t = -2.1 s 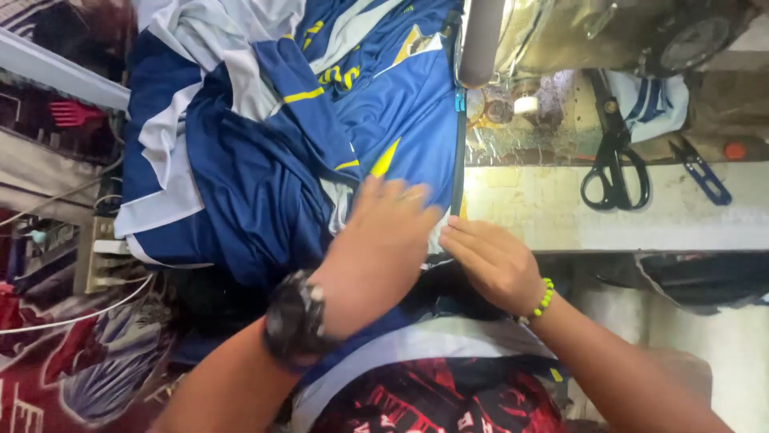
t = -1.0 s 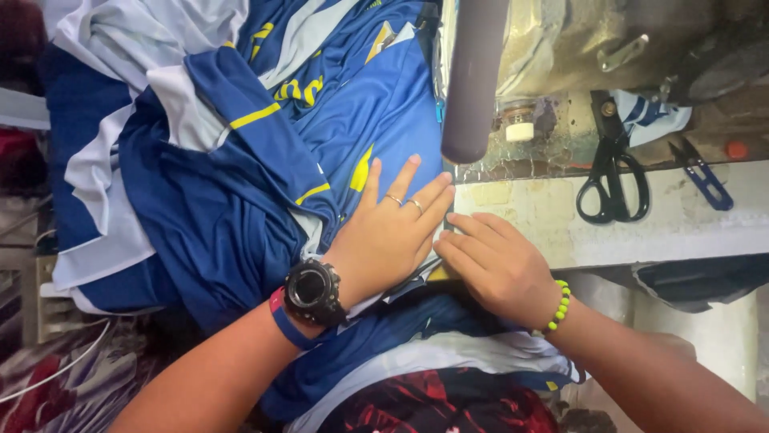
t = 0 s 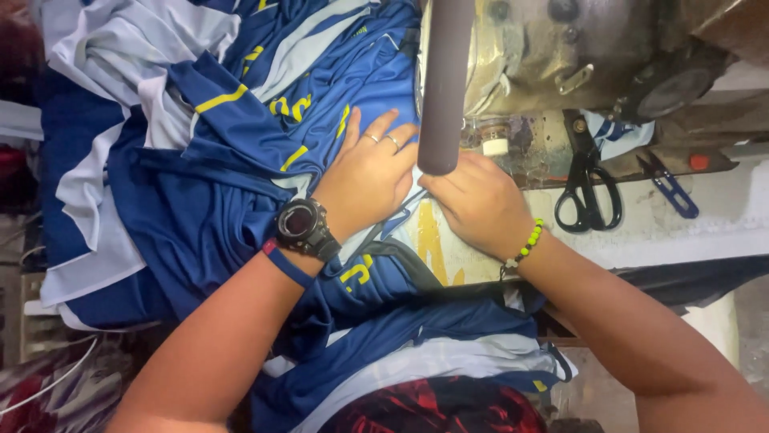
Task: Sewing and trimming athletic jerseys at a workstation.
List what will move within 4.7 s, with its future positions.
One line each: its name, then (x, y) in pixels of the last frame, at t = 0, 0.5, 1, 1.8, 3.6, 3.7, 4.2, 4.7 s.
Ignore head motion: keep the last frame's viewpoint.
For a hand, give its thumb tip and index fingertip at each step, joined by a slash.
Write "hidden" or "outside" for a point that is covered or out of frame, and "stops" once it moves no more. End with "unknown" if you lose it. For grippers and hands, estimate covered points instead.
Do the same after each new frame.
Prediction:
blue and white jersey with yellow print: (270, 192) (274, 202) (275, 210) (270, 191) (352, 131) (356, 131) (286, 221) (265, 215)
left hand: (412, 165)/(418, 152) (423, 215)/(406, 197) (427, 176)/(430, 169) (419, 180)/(419, 149) (365, 180)/(370, 171) (389, 193)/(383, 176) (410, 229)/(413, 208) (431, 225)/(431, 197)
right hand: (420, 183)/(420, 176) (434, 165)/(422, 153) (428, 203)/(425, 202) (418, 179)/(426, 170) (444, 197)/(437, 202) (450, 200)/(443, 194) (438, 216)/(430, 202) (450, 194)/(434, 186)

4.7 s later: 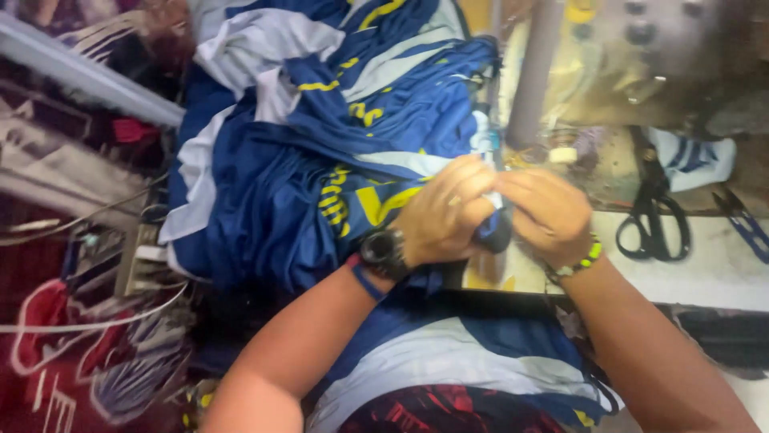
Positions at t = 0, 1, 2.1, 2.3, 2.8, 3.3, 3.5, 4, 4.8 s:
blue and white jersey with yellow print: (348, 192) (352, 174) (360, 186) (358, 219) (355, 200) (355, 199) (357, 199) (358, 186) (357, 173)
left hand: (486, 218)/(489, 195) (477, 187)/(489, 180) (456, 300)/(447, 273) (496, 342)/(498, 338) (485, 203)/(480, 198) (494, 220)/(492, 190) (496, 233)/(500, 182) (475, 237)/(494, 213) (468, 163)/(477, 144)
right hand: (506, 198)/(493, 188) (486, 221)/(483, 208) (500, 172)/(484, 164) (506, 187)/(479, 178) (496, 279)/(480, 261) (491, 264)/(485, 253) (488, 263)/(480, 251) (490, 268)/(481, 251) (499, 178)/(484, 175)

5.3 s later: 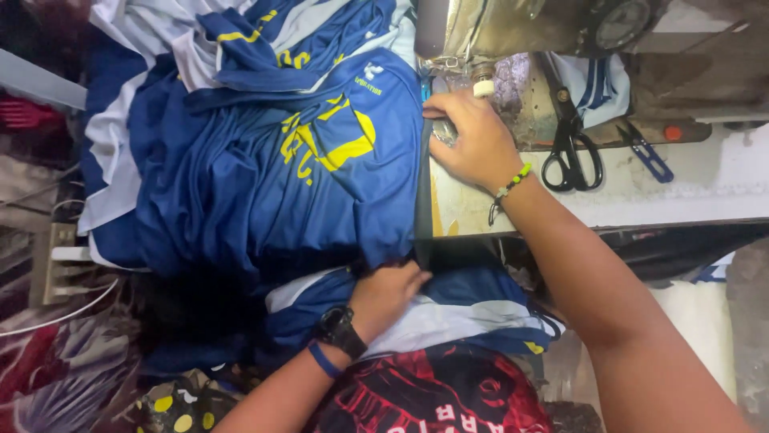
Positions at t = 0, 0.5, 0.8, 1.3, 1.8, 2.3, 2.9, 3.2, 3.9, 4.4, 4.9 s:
large black scissors: (568, 130) (568, 130) (568, 130) (558, 149) (483, 252) (451, 243) (446, 232) (448, 231) (446, 233) (442, 231) (489, 247)
left hand: (423, 288)/(423, 282) (449, 263)/(436, 260) (433, 161)/(422, 134) (422, 139)/(414, 138) (420, 139)/(416, 143) (424, 138)/(419, 142) (424, 140)/(419, 143) stops
right hand: (436, 138)/(423, 109) (436, 227)/(429, 213) (438, 214)/(430, 207) (550, 193)/(563, 180) (467, 294)/(481, 302) (437, 281)/(451, 292) (434, 258)/(454, 272) (429, 259)/(444, 273) (429, 259)/(450, 275) (421, 260)/(435, 275) (469, 281)/(476, 292)

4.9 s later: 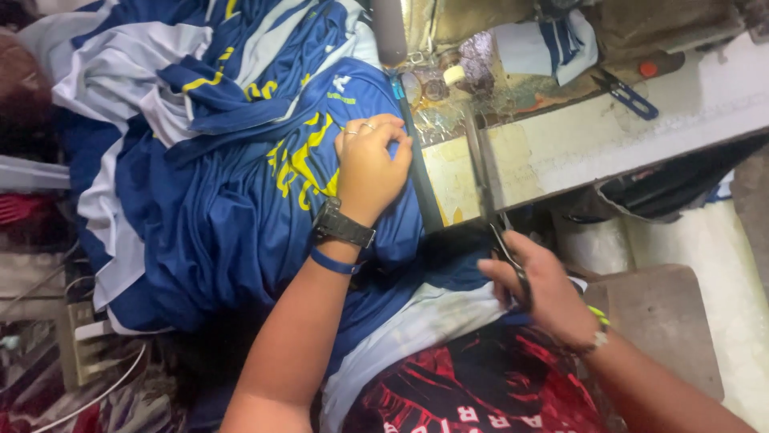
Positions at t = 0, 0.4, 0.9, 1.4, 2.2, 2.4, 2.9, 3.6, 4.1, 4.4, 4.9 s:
blue and white jersey with yellow print: (291, 168) (294, 175) (302, 180) (305, 174) (293, 176) (292, 178) (282, 144) (285, 144) (281, 151) (280, 155) (284, 156)
blue and white jersey with yellow print: hidden hidden hidden hidden hidden hidden hidden (431, 294) (459, 322) (445, 291) (445, 279)
large black scissors: (495, 229) (529, 121) (544, 100) stops
left hand: (409, 144)/(401, 147) (449, 278)/(422, 276) (470, 292)/(442, 303) (468, 253)/(444, 260) (419, 164)/(415, 125) (412, 160)/(412, 120) (396, 117)/(388, 77) (419, 268)/(398, 265) (496, 312)/(494, 301) (382, 149)/(376, 141) (421, 164)/(406, 121)
right hand: (484, 268)/(493, 277) (516, 168)/(562, 169) (468, 226)/(452, 205) (450, 199)/(436, 192) (445, 209)/(426, 200) (434, 204)/(422, 194) (417, 147)/(402, 144) (417, 131)/(400, 129) (447, 198)/(420, 185) (450, 204)/(427, 195) (451, 201)/(437, 199)

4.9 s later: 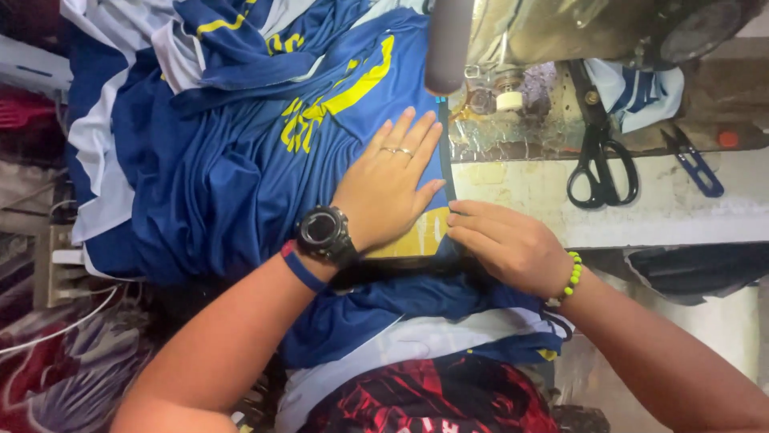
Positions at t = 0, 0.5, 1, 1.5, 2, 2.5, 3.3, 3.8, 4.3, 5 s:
blue and white jersey with yellow print: (298, 132) (300, 128) (293, 114) (304, 103) stops
blue and white jersey with yellow print: (433, 313) (415, 302) (405, 294) (361, 325) (373, 371) (411, 350) (346, 270) (318, 268) (330, 249) (324, 240)
left hand: (441, 182)/(438, 130) (424, 186)/(445, 164) (417, 118)/(426, 77) (400, 157)/(405, 144) outside (331, 365)/(376, 354) (233, 170)/(238, 147) (417, 175)/(429, 143) (433, 188)/(441, 152) (420, 179)/(437, 148)
right hand: (461, 236)/(447, 229) (449, 240)/(440, 222) (442, 182)/(433, 165) (469, 191)/(458, 173) (420, 212)/(441, 206) (476, 331)/(475, 328) (452, 335)/(464, 296) (408, 219)/(418, 208) (444, 248)/(463, 222) (410, 214)/(398, 204)

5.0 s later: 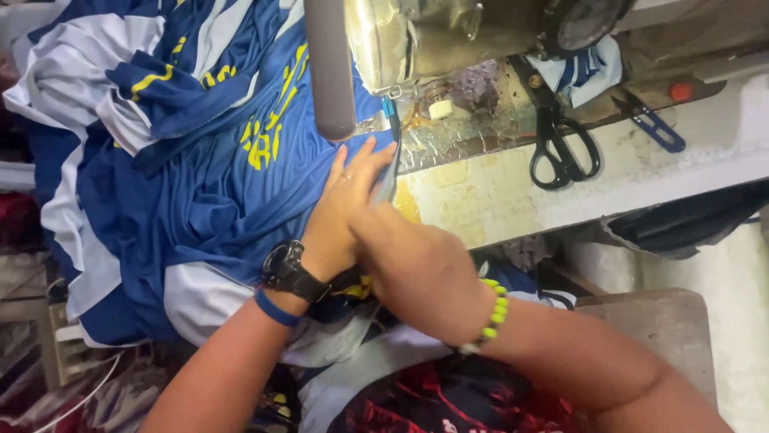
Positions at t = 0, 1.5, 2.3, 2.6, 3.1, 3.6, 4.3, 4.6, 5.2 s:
blue and white jersey with yellow print: (300, 271) (304, 258) (314, 230) (298, 240) (223, 210) (232, 179) (240, 205) (242, 214) (226, 197)
left hand: (384, 194)/(394, 162) (395, 203)/(408, 171) (351, 92)/(358, 47) (303, 261)/(280, 206) (328, 228)/(316, 196) (336, 315)/(314, 297) (371, 311)/(343, 298) (408, 340)/(386, 364) (384, 270)/(385, 259)
right hand: (373, 233)/(360, 226) (416, 246)/(413, 235) (405, 148)/(380, 149) (403, 148)/(379, 144) (399, 142)/(383, 140) (400, 139)/(383, 137) (405, 144)/(390, 140) (410, 152)/(386, 147) (419, 285)/(401, 279)

